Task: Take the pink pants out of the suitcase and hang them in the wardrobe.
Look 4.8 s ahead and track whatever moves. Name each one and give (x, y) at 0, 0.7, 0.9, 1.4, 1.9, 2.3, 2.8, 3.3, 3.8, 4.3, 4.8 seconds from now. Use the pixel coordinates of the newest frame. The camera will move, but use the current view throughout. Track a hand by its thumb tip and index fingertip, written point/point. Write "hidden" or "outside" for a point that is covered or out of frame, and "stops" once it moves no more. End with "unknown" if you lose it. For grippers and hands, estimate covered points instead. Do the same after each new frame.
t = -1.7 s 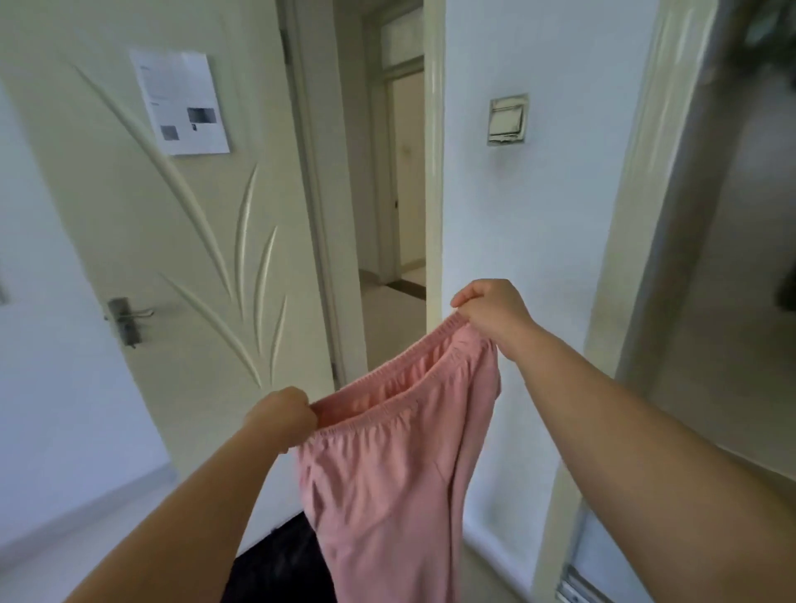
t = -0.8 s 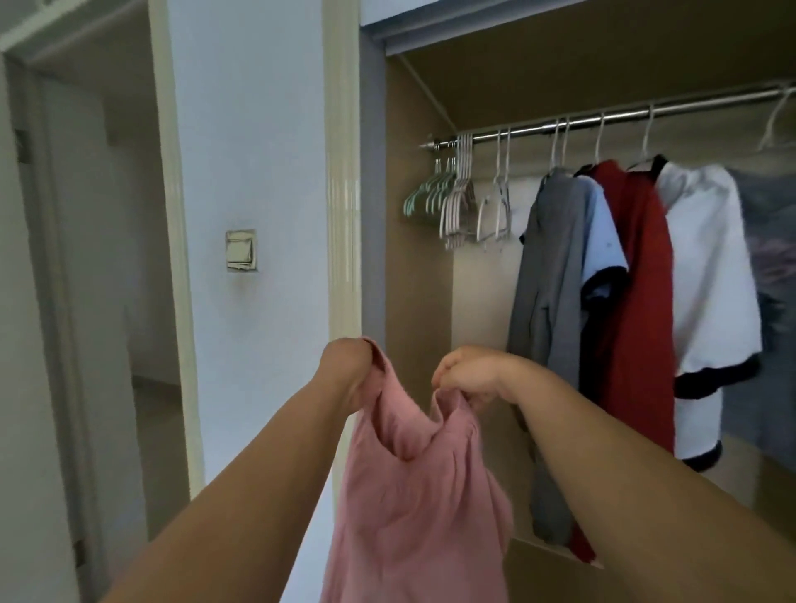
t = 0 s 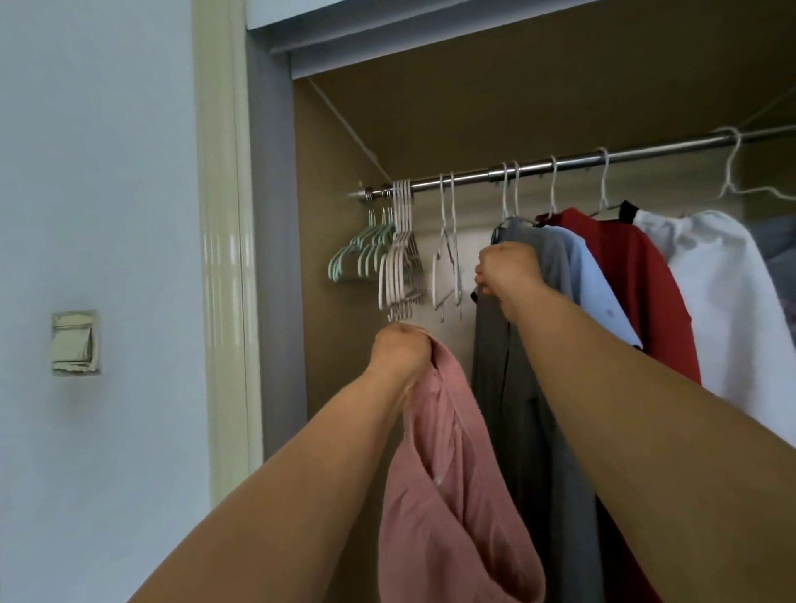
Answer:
pink pants: (448, 510) (427, 487) (434, 492) outside outside outside hidden hidden hidden hidden hidden
white wire hanger: (456, 259) (456, 241) (467, 220) (492, 327) (531, 487) outside outside outside outside outside outside
left hand: (416, 345)/(427, 339) (397, 356)/(415, 349) (402, 369)/(422, 360) (426, 413)/(439, 407) (524, 591)/(522, 561) outside outside outside outside outside outside
right hand: (481, 257)/(480, 256) (463, 251)/(466, 253) (478, 255)/(463, 257) (496, 359)/(495, 346) (580, 587)/(553, 551) outside outside outside outside outside outside

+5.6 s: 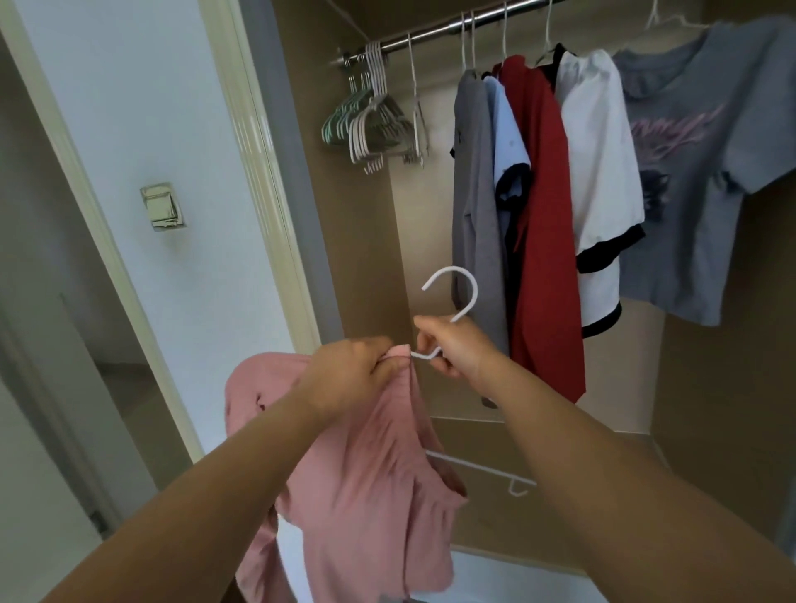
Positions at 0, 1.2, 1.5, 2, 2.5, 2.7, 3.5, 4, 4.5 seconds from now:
pink pants: (354, 497) (309, 483) (307, 484) (332, 464) (366, 459) (391, 470) (438, 446) (405, 454) (390, 439)
white wire hanger: (417, 379) (332, 318) (304, 342) (303, 358) (308, 340) (337, 339) (415, 296) (383, 308) (376, 297)
left hand: (406, 354)/(388, 366) (319, 306)/(308, 335) (290, 328)/(273, 361) (289, 358)/(276, 378) (301, 338)/(302, 363) (330, 336)/(332, 360) (292, 351)/(307, 360) (327, 337)/(336, 343) (320, 321)/(331, 331)
right hand: (413, 318)/(420, 348) (349, 404)/(362, 406) (448, 452)/(447, 442) (455, 350)/(447, 350) (414, 311)/(435, 330) (400, 322)/(422, 338) (466, 311)/(508, 305) (443, 313)/(481, 324) (458, 321)/(475, 333)

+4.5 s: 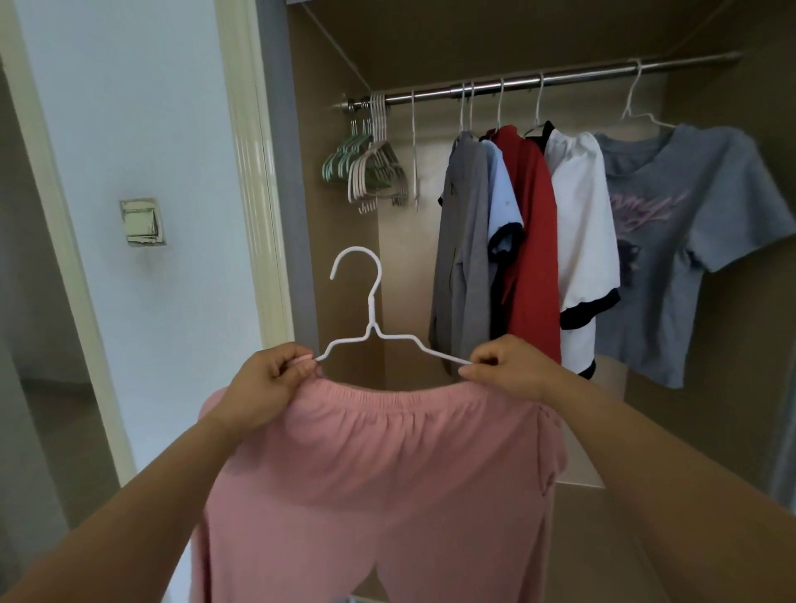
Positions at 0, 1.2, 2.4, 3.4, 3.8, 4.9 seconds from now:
pink pants: (379, 497) (376, 498) (408, 456) (488, 390) (454, 307) (441, 254)
white wire hanger: (373, 341) (361, 331) (407, 316) (465, 234) (460, 168) (444, 141)
left hand: (312, 361)/(322, 372) (306, 354)/(318, 357) (346, 326)/(349, 338) (464, 241)/(470, 257) (450, 177)/(448, 193) (407, 172)/(411, 168)
right hand: (455, 371)/(472, 386) (438, 335)/(449, 356) (513, 365)/(509, 371) (476, 309)/(458, 305) (451, 213)/(445, 206) (450, 155)/(454, 156)

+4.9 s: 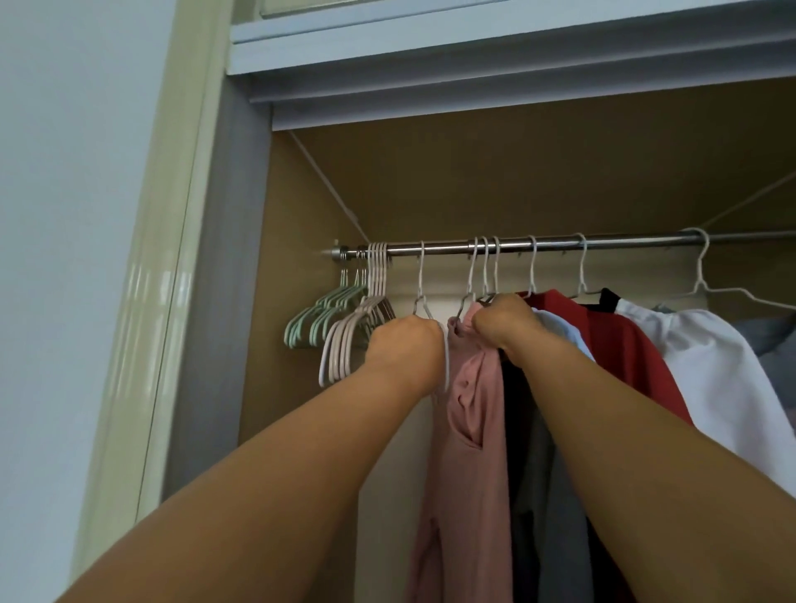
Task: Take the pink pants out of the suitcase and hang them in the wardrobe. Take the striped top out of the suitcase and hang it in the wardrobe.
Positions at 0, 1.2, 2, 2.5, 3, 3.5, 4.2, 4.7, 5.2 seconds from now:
pink pants: (468, 479) (488, 534) stops

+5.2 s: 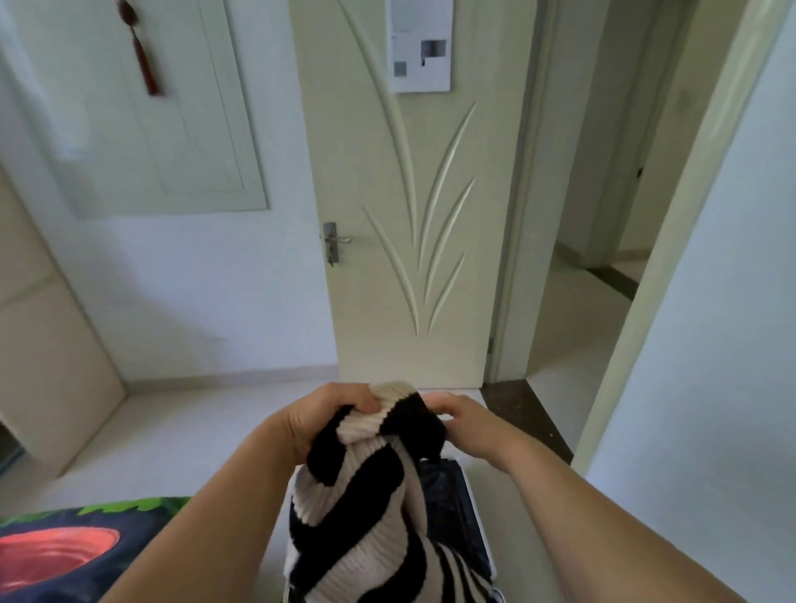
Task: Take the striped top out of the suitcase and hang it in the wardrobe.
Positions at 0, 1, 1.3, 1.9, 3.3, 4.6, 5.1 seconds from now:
black and white striped top: (367, 510) outside hidden hidden hidden hidden outside
left hand: (377, 421)/(396, 427) outside unknown
right hand: (422, 429)/(410, 422) outside unknown

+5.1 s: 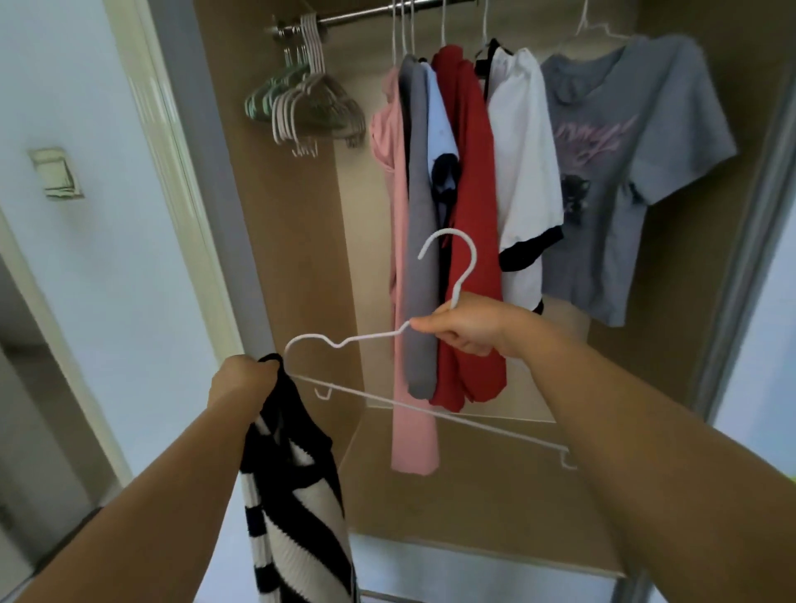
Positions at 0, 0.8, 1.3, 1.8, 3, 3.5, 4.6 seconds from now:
white wire hanger: (435, 351) (335, 381) (361, 348) (394, 333) (239, 260) (172, 302) (151, 287)
black and white striped top: (296, 497) (250, 499) (289, 458) (297, 468) (205, 441) (214, 456) (192, 442)
left hand: (273, 361)/(263, 386) (279, 328)/(265, 357) (232, 347)/(204, 300) (234, 301)/(263, 305) (224, 249)/(230, 264) (155, 305)/(148, 326) (140, 288)/(143, 310)
right hand: (408, 324)/(454, 330) (316, 355)/(355, 362) (340, 310)/(359, 339) (374, 315)/(408, 332) (266, 439)/(256, 425) (379, 375)/(380, 378) (285, 229)/(281, 259)

